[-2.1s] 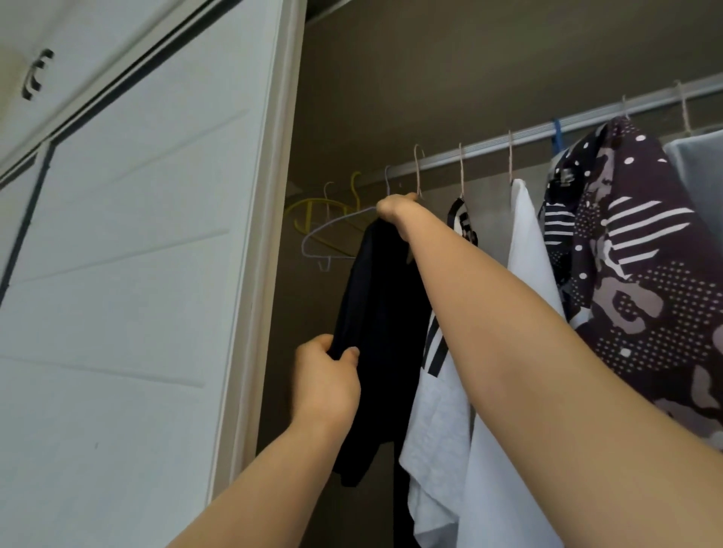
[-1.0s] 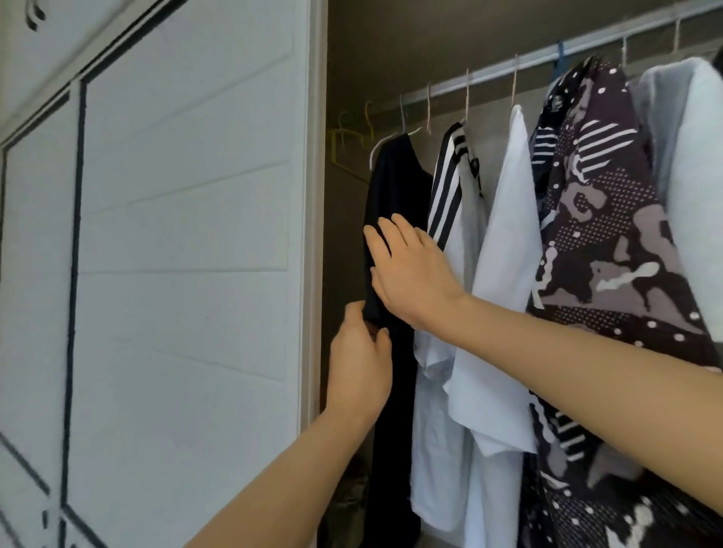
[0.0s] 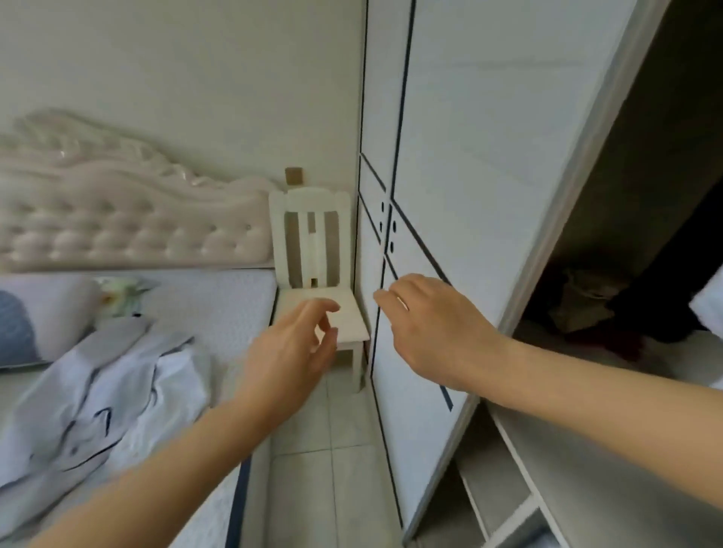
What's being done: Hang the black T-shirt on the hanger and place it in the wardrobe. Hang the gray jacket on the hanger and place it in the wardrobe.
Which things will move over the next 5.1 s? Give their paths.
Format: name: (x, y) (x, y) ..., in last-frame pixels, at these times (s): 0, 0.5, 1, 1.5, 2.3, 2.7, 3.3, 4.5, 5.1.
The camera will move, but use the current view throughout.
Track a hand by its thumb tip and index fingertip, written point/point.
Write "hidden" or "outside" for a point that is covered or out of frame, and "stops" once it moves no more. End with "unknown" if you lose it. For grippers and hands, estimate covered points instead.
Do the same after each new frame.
gray jacket: (102, 412) (102, 412) (102, 412) (102, 412) (105, 427) (99, 423) (74, 385) (161, 313) (260, 318)
left hand: (336, 329)/(339, 307) (167, 432)/(173, 418) (77, 463)/(77, 462) (79, 481)/(79, 482) (134, 499)/(124, 530) (119, 498)/(113, 500) outside (33, 241)/(41, 254) (175, 237)/(184, 220)
right hand: (403, 323)/(383, 295) (237, 377)/(231, 368) (159, 388)/(160, 387) (101, 421)/(101, 419) (45, 500)/(39, 500) (64, 471)/(74, 470) (67, 335)/(84, 340) (182, 186)/(194, 203) (312, 207)/(318, 219)

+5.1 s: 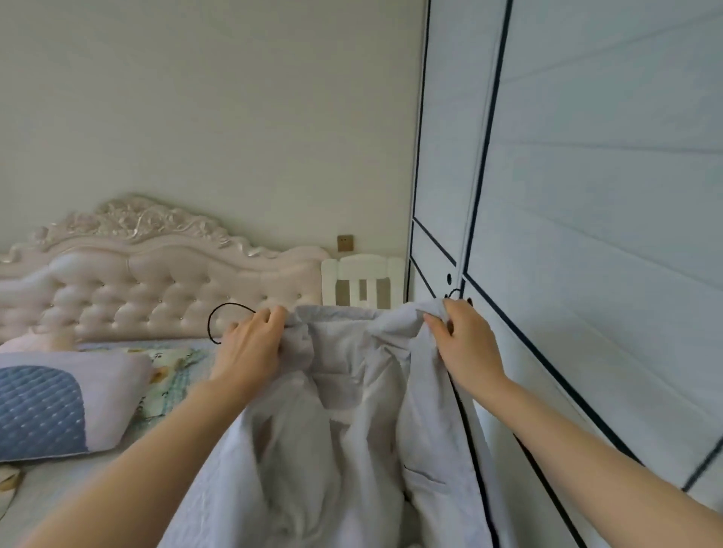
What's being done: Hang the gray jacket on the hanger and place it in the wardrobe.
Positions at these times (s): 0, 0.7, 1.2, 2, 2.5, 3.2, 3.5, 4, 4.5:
gray jacket: (350, 435) (413, 450) (413, 448) outside outside outside outside outside outside
left hand: (265, 345)/(275, 324) (362, 237)/(357, 253) (388, 209)/(400, 211) outside outside outside outside outside outside
right hand: (428, 311)/(440, 330) (535, 451)/(539, 395) (499, 423)/(499, 456) unknown

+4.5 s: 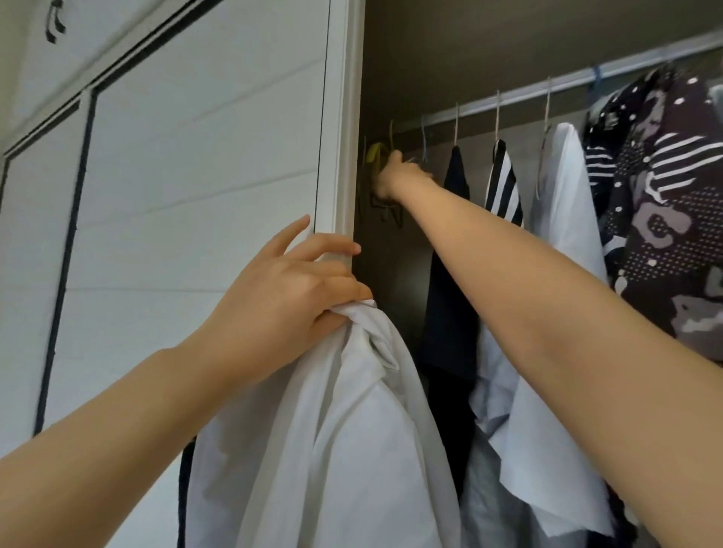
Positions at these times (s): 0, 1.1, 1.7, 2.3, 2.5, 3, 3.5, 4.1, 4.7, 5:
gray jacket: (345, 446) (348, 415) (350, 456) outside outside hidden hidden hidden hidden hidden
purple wire hanger: (423, 169) (421, 170) (441, 141) (530, 142) (597, 158) outside hidden hidden hidden hidden
left hand: (352, 308)/(368, 299) (353, 304)/(367, 303) (362, 300)/(360, 297) (381, 332)/(382, 317) (388, 369)/(389, 346) outside outside unknown
right hand: (381, 185)/(398, 156) (388, 188)/(388, 190) (403, 133)/(401, 157) (501, 137)/(444, 195) (565, 193)/(485, 234) outside unknown

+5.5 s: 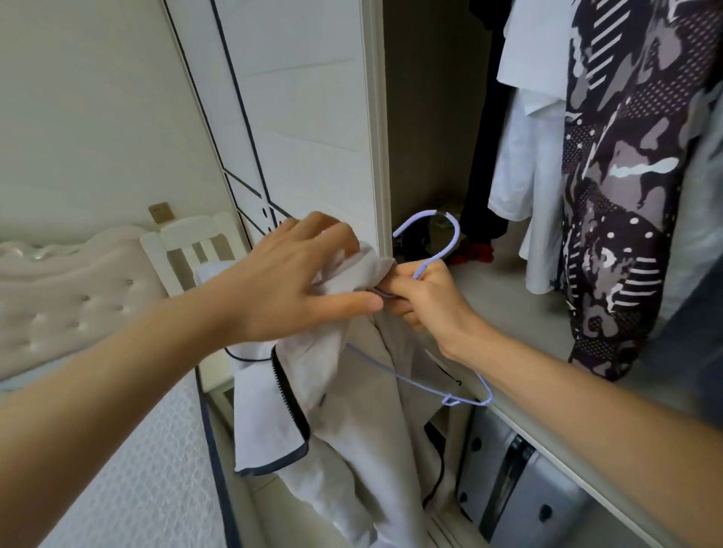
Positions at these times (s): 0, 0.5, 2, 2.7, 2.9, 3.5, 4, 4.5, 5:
gray jacket: (339, 395) (299, 444) (255, 422) (252, 433) (256, 420) (243, 409) (225, 432) (241, 440) (260, 451)
purple wire hanger: (395, 333) (371, 333) (280, 275) (243, 336) (237, 322) (215, 291) (219, 301) (239, 335) (265, 343)
left hand: (379, 299)/(354, 264) (342, 306)/(336, 283) (241, 254)/(237, 206) (182, 310)/(212, 285) (183, 301)/(189, 289) (150, 269)/(161, 254) (155, 281)/(172, 266) (184, 326)/(204, 305) (190, 327)/(202, 305)
right hand: (378, 280)/(405, 298) (365, 285)/(369, 295) (329, 393)/(328, 362) (387, 311)/(389, 311) (379, 306)/(383, 307) (349, 310)/(367, 265) (356, 313)/(371, 327) (277, 330)/(294, 316) (315, 335)/(329, 327)

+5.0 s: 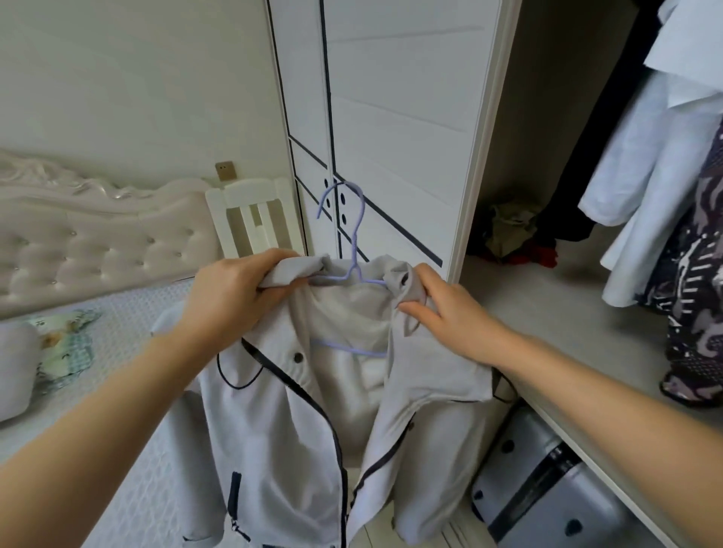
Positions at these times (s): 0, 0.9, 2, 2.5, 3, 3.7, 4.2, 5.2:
gray jacket: (339, 401) (382, 394) (371, 384) (374, 369) (385, 333) (451, 285) (514, 252) outside
purple wire hanger: (352, 303) (362, 335) (351, 306) (361, 285) (369, 259) (444, 206) (523, 164) outside
left hand: (295, 275)/(299, 257) (219, 308)/(230, 302) (324, 308)/(307, 306) (315, 281)/(296, 285) (324, 247)/(304, 256) (363, 196)/(332, 217) (428, 139)/(404, 156) outside
right hand: (397, 304)/(412, 298) (411, 307)/(413, 304) (385, 278)/(387, 267) (418, 279)/(430, 239) (492, 265)/(488, 248) (595, 210)/(595, 236) (608, 176)/(613, 180) unknown

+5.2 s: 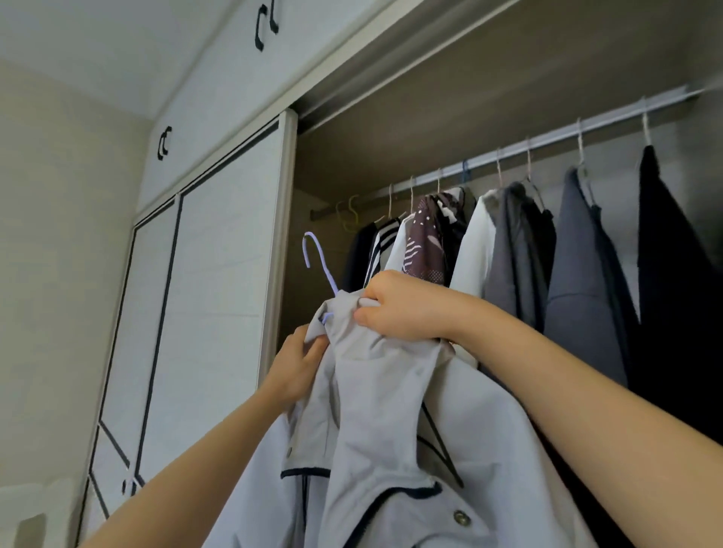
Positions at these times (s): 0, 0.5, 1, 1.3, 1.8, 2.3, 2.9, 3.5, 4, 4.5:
gray jacket: (384, 441) (370, 367) (333, 357) (304, 358) (319, 365) (345, 347) (356, 333) (364, 312) (363, 317) (364, 327)
purple wire hanger: (339, 311) (343, 250) (349, 226) (307, 231) (309, 246) (328, 232) (346, 224) (368, 202) (368, 212) (372, 223)
left hand: (327, 330)/(329, 331) (333, 269)/(317, 258) (308, 276)/(325, 278) (275, 263)/(288, 245) (309, 291)/(310, 275) (330, 255)/(332, 256) (339, 245)/(343, 244) (354, 221)/(357, 222) (358, 234)/(364, 233) (363, 251)/(358, 235)
right hand: (358, 308)/(385, 309) (354, 243)/(364, 249) (349, 224)/(347, 226) (316, 230)/(313, 234) (309, 244)/(319, 247) (327, 233)/(332, 236) (394, 244)/(393, 228) (393, 239)/(398, 228) (384, 252)/(388, 234) (384, 255)/(388, 238)

